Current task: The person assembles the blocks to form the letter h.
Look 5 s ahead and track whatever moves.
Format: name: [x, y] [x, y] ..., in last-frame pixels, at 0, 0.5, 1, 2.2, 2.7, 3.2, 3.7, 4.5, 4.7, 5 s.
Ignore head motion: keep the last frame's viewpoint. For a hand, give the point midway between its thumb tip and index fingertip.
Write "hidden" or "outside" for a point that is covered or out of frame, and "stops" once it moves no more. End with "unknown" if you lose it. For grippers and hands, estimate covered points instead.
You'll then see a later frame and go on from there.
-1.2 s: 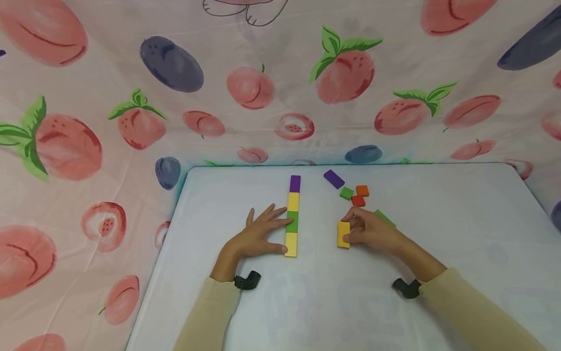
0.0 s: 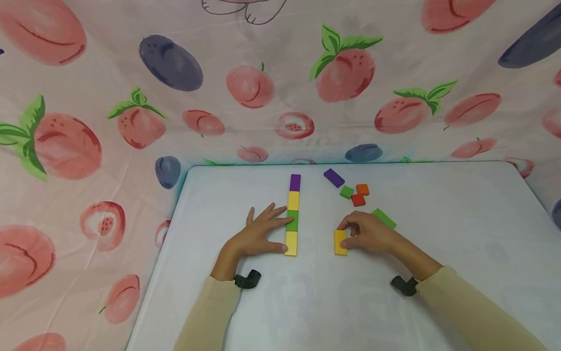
right hand: [340, 237] [343, 237] [343, 237] [344, 237] [345, 238] [345, 237] [344, 237] [362, 207] [369, 205] [376, 210]

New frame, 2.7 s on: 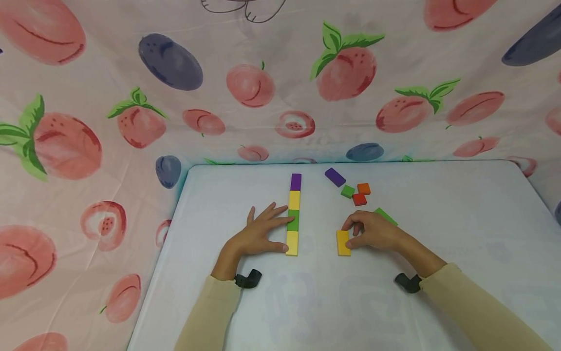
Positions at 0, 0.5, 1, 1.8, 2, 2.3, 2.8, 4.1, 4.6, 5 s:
green rectangular block: [387, 216] [387, 216] [387, 216] [387, 216] [387, 216] [387, 216] [384, 220] [384, 217] [379, 219] [372, 216]
right hand: [346, 237] [346, 237] [345, 236] [363, 206] [370, 205] [377, 210] [382, 217] [379, 216] [374, 213] [367, 209]

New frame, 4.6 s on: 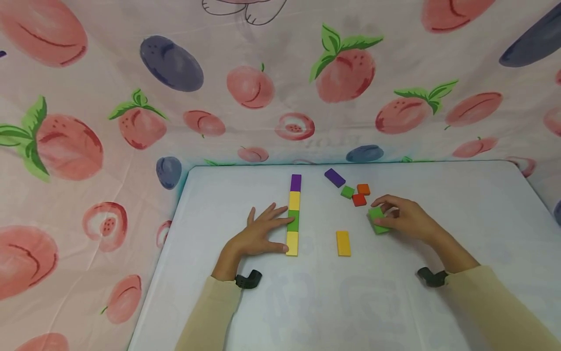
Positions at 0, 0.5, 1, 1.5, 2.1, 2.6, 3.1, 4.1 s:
green rectangular block: [378, 220] [371, 218] [362, 214] [354, 213] [348, 215] [344, 216] stops
right hand: [373, 215] [367, 211] [359, 208] [353, 207] [348, 209] [344, 211] stops

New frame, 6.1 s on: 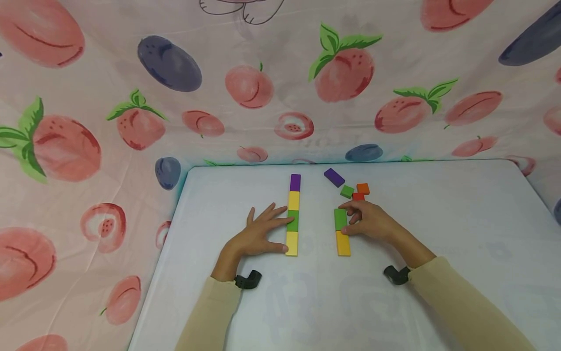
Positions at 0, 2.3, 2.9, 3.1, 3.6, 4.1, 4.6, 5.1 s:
right hand: [341, 220] [341, 221] [341, 221] [341, 221] [341, 217] [345, 194] [342, 175] [340, 176]

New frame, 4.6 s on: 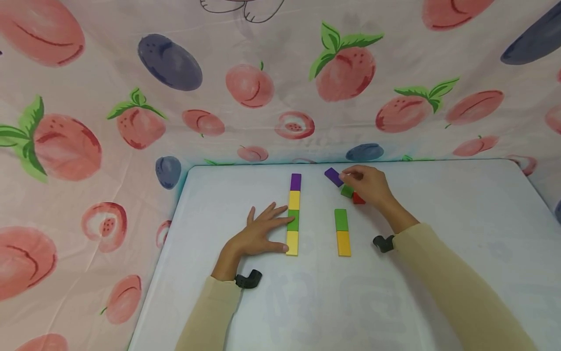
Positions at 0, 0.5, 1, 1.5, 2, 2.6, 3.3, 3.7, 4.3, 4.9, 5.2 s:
purple rectangular block: [334, 176] [334, 177] [334, 176] [333, 177] [332, 180] [329, 177] [318, 187] [315, 192] stops
right hand: [342, 175] [341, 175] [341, 178] [340, 179] [339, 181] [334, 176] [324, 184] [322, 188] stops

